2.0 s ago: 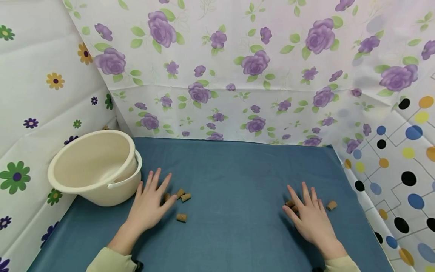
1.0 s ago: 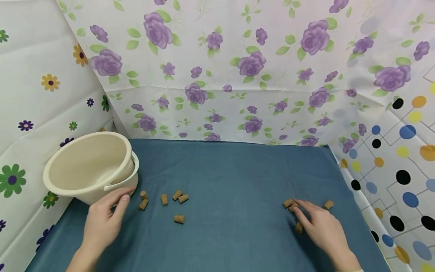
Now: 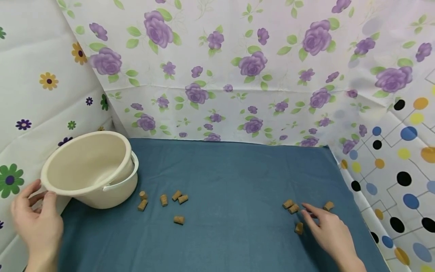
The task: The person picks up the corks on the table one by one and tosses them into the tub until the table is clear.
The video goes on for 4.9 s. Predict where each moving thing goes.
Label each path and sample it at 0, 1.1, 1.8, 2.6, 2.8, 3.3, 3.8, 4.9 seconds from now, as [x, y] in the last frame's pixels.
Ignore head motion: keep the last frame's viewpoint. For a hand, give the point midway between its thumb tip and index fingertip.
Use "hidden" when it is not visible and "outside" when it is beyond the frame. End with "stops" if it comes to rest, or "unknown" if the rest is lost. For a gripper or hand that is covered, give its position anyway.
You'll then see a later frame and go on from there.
cream plastic bucket: [92, 170] [110, 161] [136, 155] [161, 152] [168, 152] [191, 154] [206, 157] [234, 170]
left hand: [46, 183] [77, 166] [103, 158] [131, 151] [139, 151] [162, 150] [177, 153] [203, 162]
right hand: [296, 207] [291, 205] [281, 202] [275, 199] [274, 198] [274, 197] [275, 197] [271, 188]

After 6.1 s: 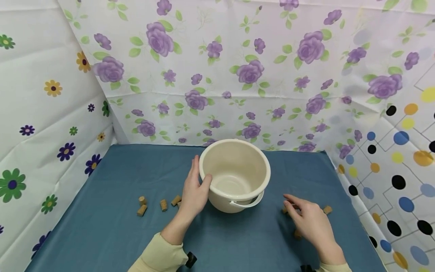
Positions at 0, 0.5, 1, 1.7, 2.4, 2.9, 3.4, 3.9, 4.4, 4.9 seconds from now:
right hand: [277, 196] [287, 201] [292, 218] [296, 224] [313, 220] [321, 215] [297, 227] [289, 229] stops

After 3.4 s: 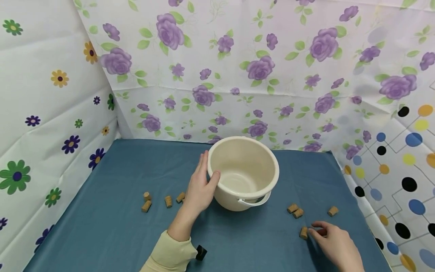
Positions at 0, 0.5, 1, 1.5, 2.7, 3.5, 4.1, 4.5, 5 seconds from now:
small brown cork: [304, 233] [304, 231] [303, 230] [303, 230] [329, 213] [326, 200] [312, 195] [306, 193] [303, 192]
right hand: [303, 228] [296, 229] [295, 229] [294, 229] [320, 209] [317, 196] [303, 192] [298, 189] [295, 188]

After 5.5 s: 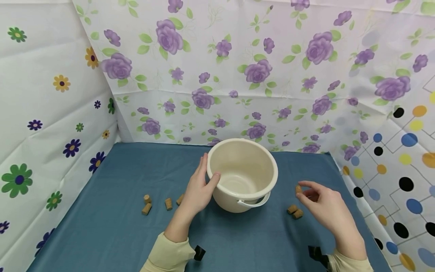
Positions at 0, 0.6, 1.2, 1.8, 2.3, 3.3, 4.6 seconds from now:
small brown cork: [298, 190] [292, 185] [288, 179] [278, 176] [270, 175] [255, 172] hidden
right hand: [290, 186] [285, 182] [281, 175] [273, 173] [265, 171] [250, 170] [251, 172]

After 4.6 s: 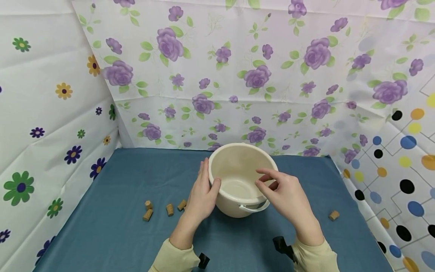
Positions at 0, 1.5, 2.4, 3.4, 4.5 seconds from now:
right hand: [252, 176] [263, 181] [281, 194] [312, 204] [326, 206]

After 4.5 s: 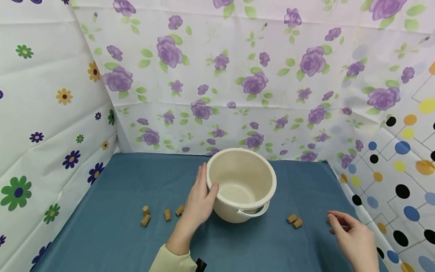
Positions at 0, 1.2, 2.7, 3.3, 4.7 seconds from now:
right hand: [323, 210] [330, 215] [324, 221] [324, 222] [319, 218]

